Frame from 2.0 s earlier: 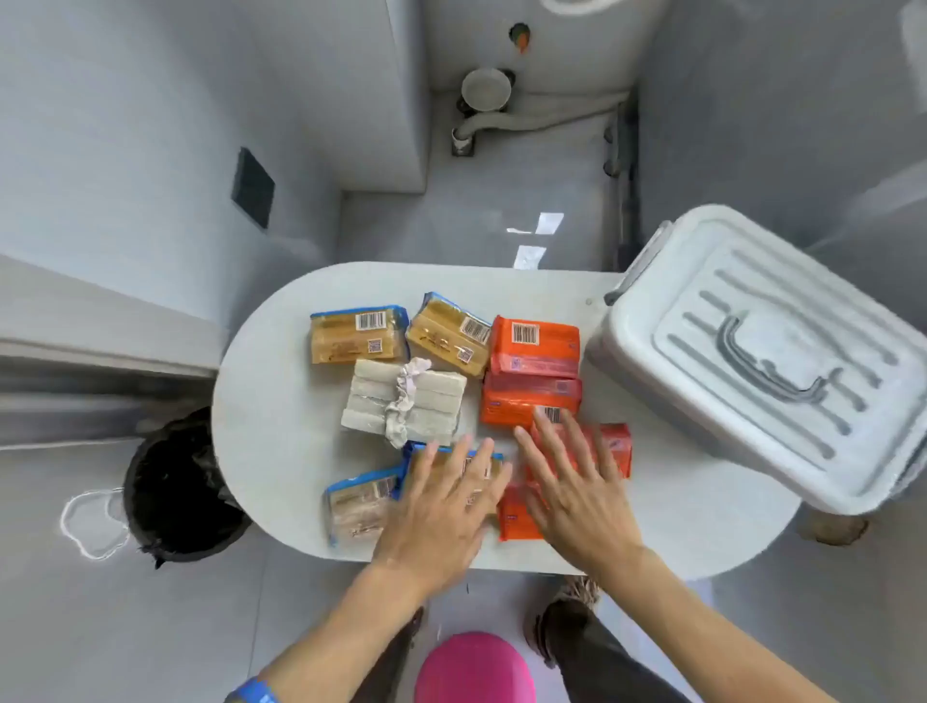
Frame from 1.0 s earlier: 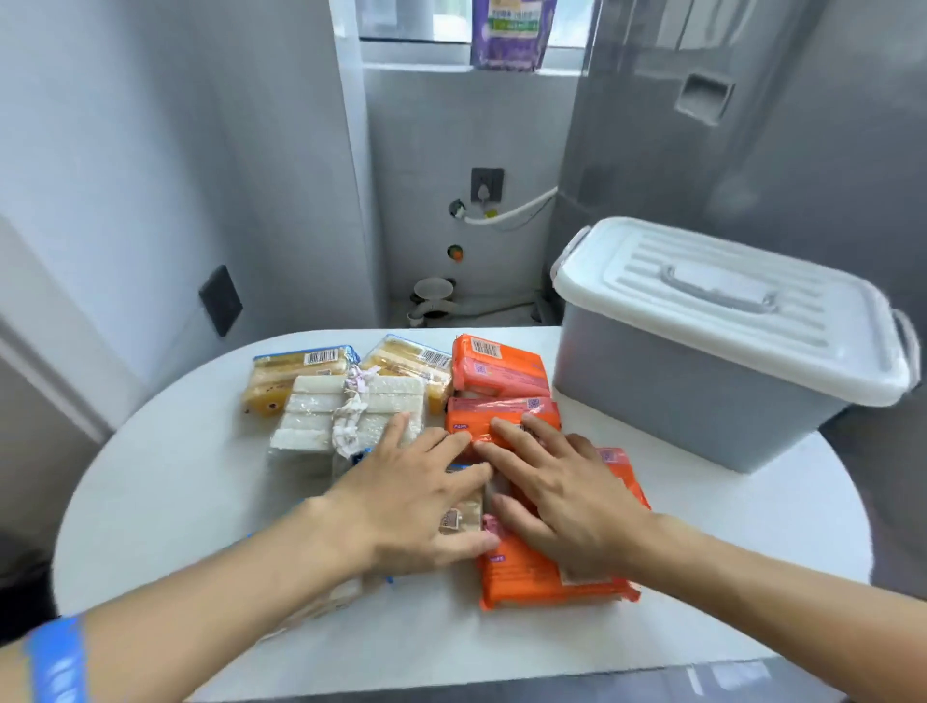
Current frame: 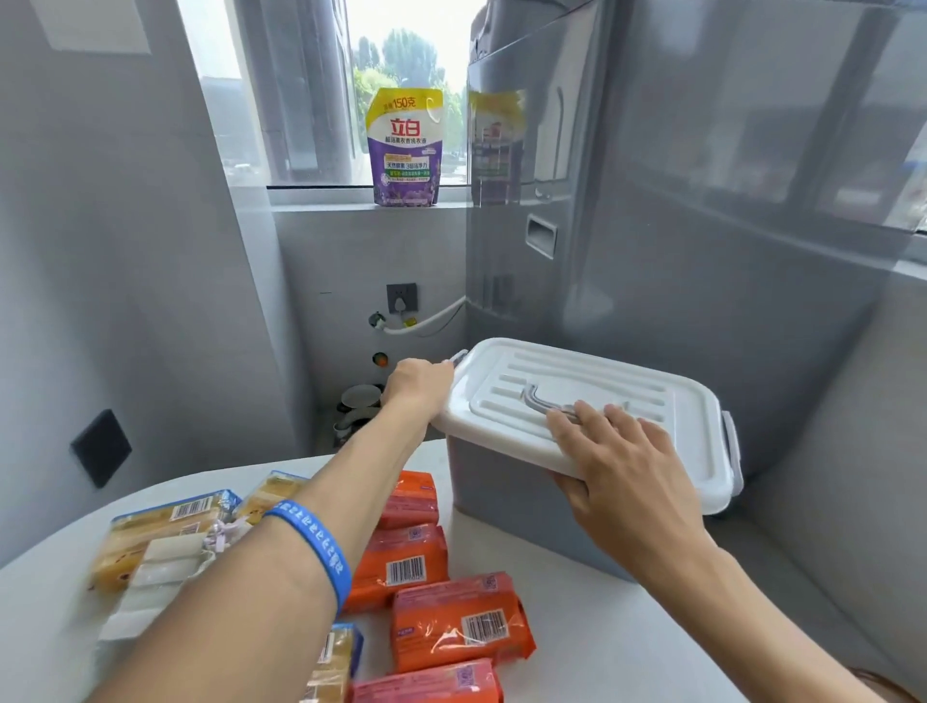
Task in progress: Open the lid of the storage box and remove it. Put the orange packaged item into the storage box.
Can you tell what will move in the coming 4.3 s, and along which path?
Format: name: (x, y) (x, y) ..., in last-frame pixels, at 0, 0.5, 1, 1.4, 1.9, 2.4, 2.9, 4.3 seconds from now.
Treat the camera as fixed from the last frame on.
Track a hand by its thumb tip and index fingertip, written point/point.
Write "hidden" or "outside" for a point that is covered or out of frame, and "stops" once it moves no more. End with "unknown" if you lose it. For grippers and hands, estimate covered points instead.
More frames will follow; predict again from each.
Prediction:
white box lid with handle: (587, 413) (587, 413) (587, 413) (587, 413) (572, 405) (652, 352) (772, 399) (558, 555)
blue plastic storage box: (536, 500) (536, 500) (536, 500) (536, 500) (536, 500) (536, 500) (540, 395) (605, 443)
left hand: (441, 369)/(439, 388) (573, 415)/(572, 409) (569, 433)/(566, 406) (545, 423)/(496, 384) (513, 422)/(469, 394) (577, 457)/(537, 360) (535, 433)/(523, 423) (611, 476)/(599, 464)
right hand: (560, 469)/(560, 419) (576, 457)/(571, 444) (738, 437)/(724, 472) (644, 426)/(647, 399) (534, 473)/(558, 418) (611, 401)/(643, 355) (762, 423)/(768, 383) (821, 406)/(766, 405)

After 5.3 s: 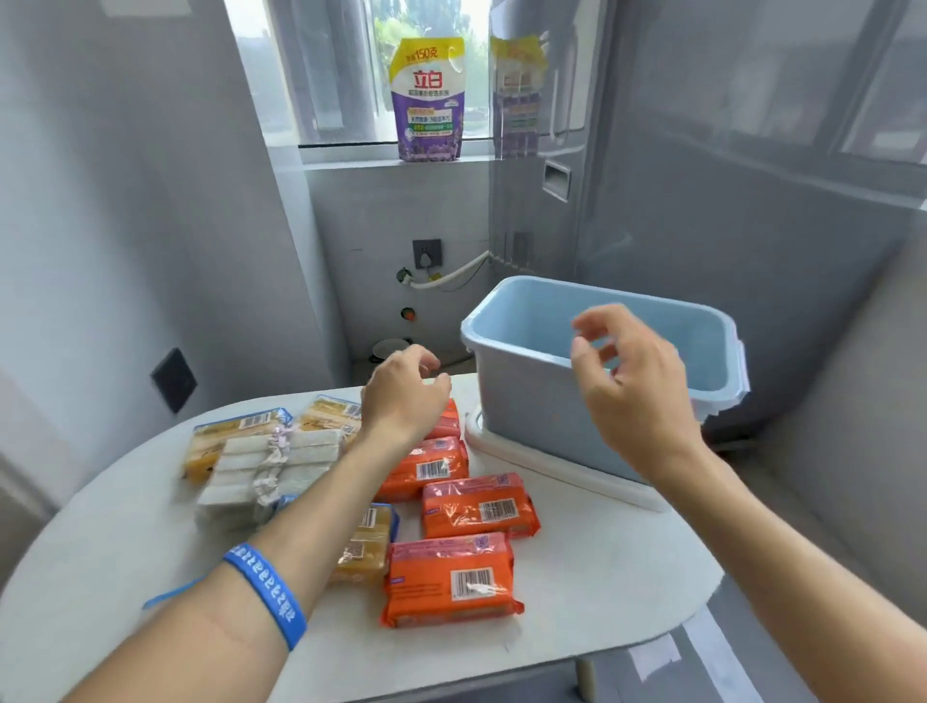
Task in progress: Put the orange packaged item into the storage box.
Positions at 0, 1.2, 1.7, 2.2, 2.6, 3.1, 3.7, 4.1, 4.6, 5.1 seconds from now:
orange soap pack: (445, 420) (445, 420) (445, 420) (445, 420) (445, 420) (445, 420) (445, 420) (417, 408) (400, 375) (471, 260)
orange soap pack: (427, 467) (429, 338) (526, 274) (531, 349) (534, 355) (528, 364) (529, 354) stops
orange soap pack: (479, 507) (539, 360) (621, 313) (630, 373) (641, 390) (636, 394) (648, 390) hidden hidden hidden
orange soap pack: (450, 578) (450, 578) (450, 578) (450, 578) (450, 578) (450, 578) (450, 578) (450, 578) (472, 543) (599, 313)
left hand: (451, 382)/(449, 371) (443, 323)/(470, 340) (538, 277)/(529, 278) (521, 354)/(523, 336) (520, 357)/(532, 361) (508, 372)/(515, 365) (533, 332)/(548, 335) (413, 443)/(415, 402) (406, 394)/(395, 394) (472, 261)/(484, 278)
right hand: (559, 367)/(555, 352) (543, 334)/(496, 352) (607, 289)/(629, 275) (631, 368)/(628, 356) (644, 368)/(638, 367) (654, 405)/(638, 403) (632, 388)/(623, 386) (422, 518)/(417, 492) (439, 535)/(446, 510) (580, 258)/(564, 285)

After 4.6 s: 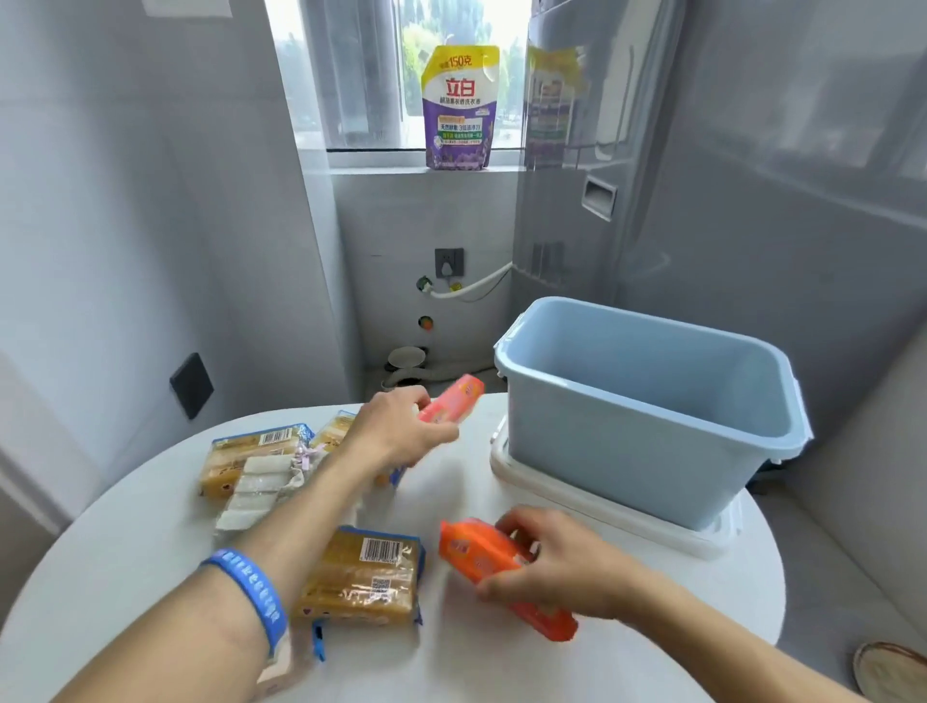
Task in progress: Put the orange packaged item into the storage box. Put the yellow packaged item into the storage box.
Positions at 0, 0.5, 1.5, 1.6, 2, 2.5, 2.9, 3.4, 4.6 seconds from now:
orange soap pack: (450, 404) (513, 312) (575, 389) (577, 389) (566, 380) stops
orange soap pack: (505, 578) (647, 348) (622, 417) (614, 413) (616, 404) hidden hidden hidden hidden
yellow soap pack with blue edges: (340, 432) (340, 432) (340, 432) (340, 432) (340, 432) (340, 432) (379, 448) (369, 346) (608, 377)
yellow soap pack with blue edges: (362, 575) (362, 575) (362, 575) (362, 575) (362, 575) (362, 575) (350, 569) (472, 474) (684, 390)
left hand: (443, 417)/(430, 415) (527, 283)/(536, 301) (532, 373)/(544, 380) (534, 378)/(541, 385) (568, 333)/(579, 329) (353, 448)/(366, 423) (375, 481)/(373, 430) (366, 316)/(397, 333) (624, 376)/(606, 373)
right hand: (485, 580)/(486, 548) (650, 287)/(626, 313) (651, 417)/(645, 416) (656, 414)/(628, 419) (645, 372)/(616, 374) (440, 465)/(424, 438) (350, 628)/(365, 546) (469, 497)/(453, 487) (671, 374)/(674, 364)

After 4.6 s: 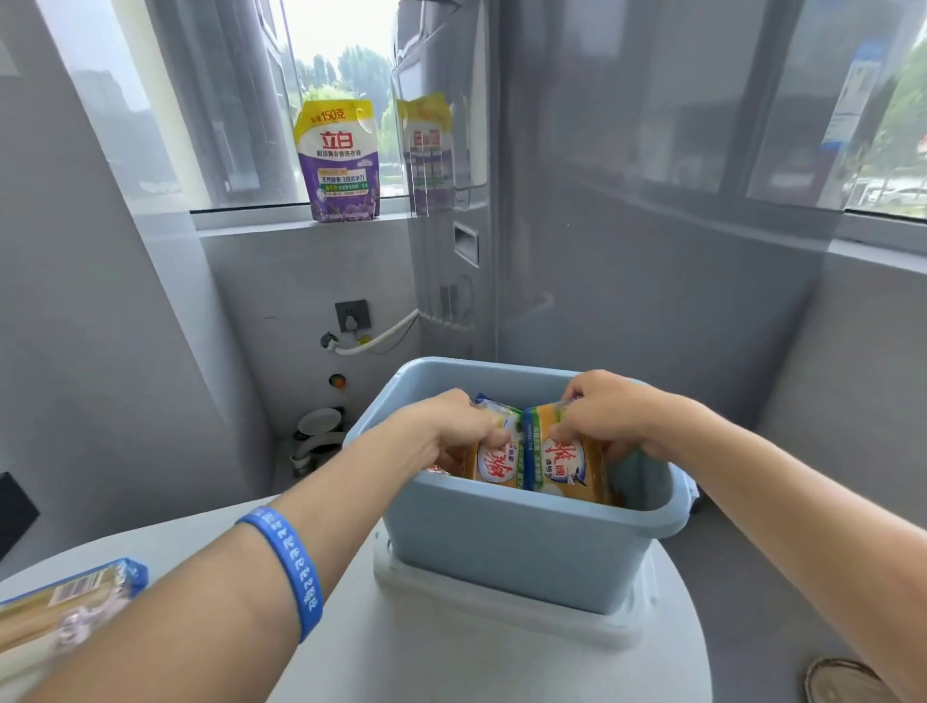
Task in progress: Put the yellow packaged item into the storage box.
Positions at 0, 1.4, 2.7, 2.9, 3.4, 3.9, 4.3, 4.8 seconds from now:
yellow soap pack with blue edges: (495, 444) (506, 471) stops
yellow soap pack with blue edges: (569, 454) (581, 489) hidden hidden hidden hidden hidden hidden
yellow soap pack with blue edges: (65, 602) (65, 602) (7, 637) outside (268, 443) (445, 408) (450, 435) (450, 447)
pale yellow soap pack with blue edges: hidden hidden outside outside (434, 451) (588, 417) (581, 447) (572, 468)
left hand: (510, 441)/(495, 437) (378, 424)/(401, 395) outside outside (249, 452)/(317, 438) (465, 411)/(435, 361) (437, 432)/(443, 399) (416, 443)/(427, 449)
right hand: (554, 436)/(558, 422) (460, 439)/(437, 400) outside (100, 669)/(55, 690) (427, 429)/(418, 427) (574, 387)/(589, 348) (577, 419)/(582, 389) (573, 461)/(553, 451)

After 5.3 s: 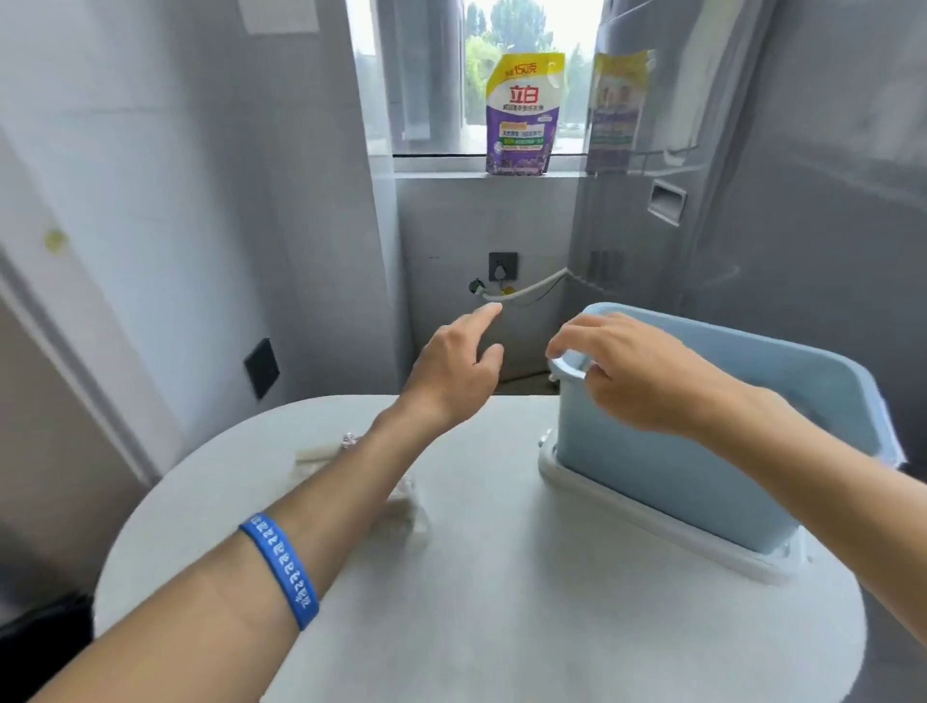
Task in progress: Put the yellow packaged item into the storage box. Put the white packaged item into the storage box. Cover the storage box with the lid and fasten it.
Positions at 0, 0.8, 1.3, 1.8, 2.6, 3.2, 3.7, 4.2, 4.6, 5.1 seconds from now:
white box lid with handle: (666, 525) (666, 525) (666, 525) (666, 525) (666, 525) (666, 525) (666, 525) (666, 525) (666, 525) (712, 509)
blue plastic storage box: (710, 428) (710, 428) (710, 428) (710, 428) (710, 428) (673, 424) (556, 387) (461, 427) (449, 422) (448, 421)
white bars in tied plastic wrap: (355, 478) (339, 500) (379, 474) (670, 297) (679, 383) (450, 393) stops
left hand: (493, 345)/(494, 308) (337, 448)/(334, 463) (393, 415)/(387, 423) (607, 295)/(611, 292) (622, 406)/(616, 403) (573, 394)/(572, 369) (419, 388)/(419, 354) (361, 409)/(332, 377) (508, 460)/(490, 434) (512, 458)/(489, 438)
right hand: (596, 366)/(544, 359) (352, 547)/(355, 452) (380, 520)/(402, 426) (639, 284)/(699, 249) (681, 379)/(698, 380) (841, 451)/(838, 428) (700, 407)/(690, 370) (561, 407)/(560, 399) (618, 532)/(639, 488) (647, 545)/(699, 514)

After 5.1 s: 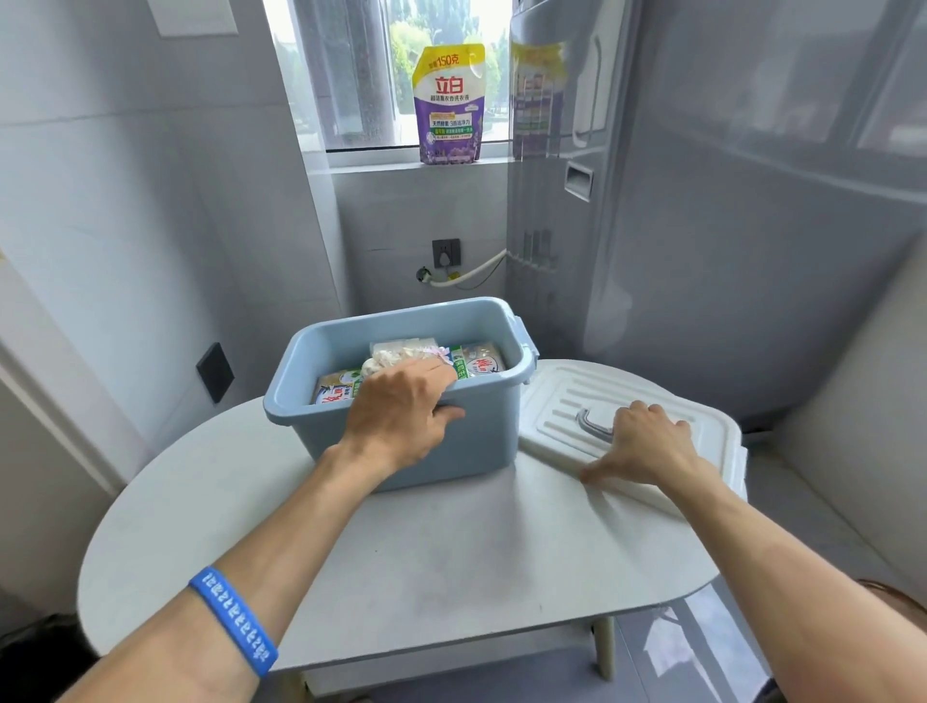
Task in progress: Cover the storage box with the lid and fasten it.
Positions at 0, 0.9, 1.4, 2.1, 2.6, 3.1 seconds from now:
white box lid with handle: (630, 435) (377, 348) (388, 357) (395, 360) (389, 361) (390, 345)
blue plastic storage box: (406, 391) (424, 442) stops
left hand: (462, 412)/(440, 397) (263, 335)/(277, 361) (294, 371)/(283, 375) (305, 375)/(303, 397) (288, 376)/(282, 417) (309, 377)/(295, 346)
right hand: (584, 473)/(624, 443) (404, 419)/(418, 372) (479, 357)/(507, 347) (517, 356)/(516, 370) (520, 354)/(517, 367) (511, 353)/(515, 319)

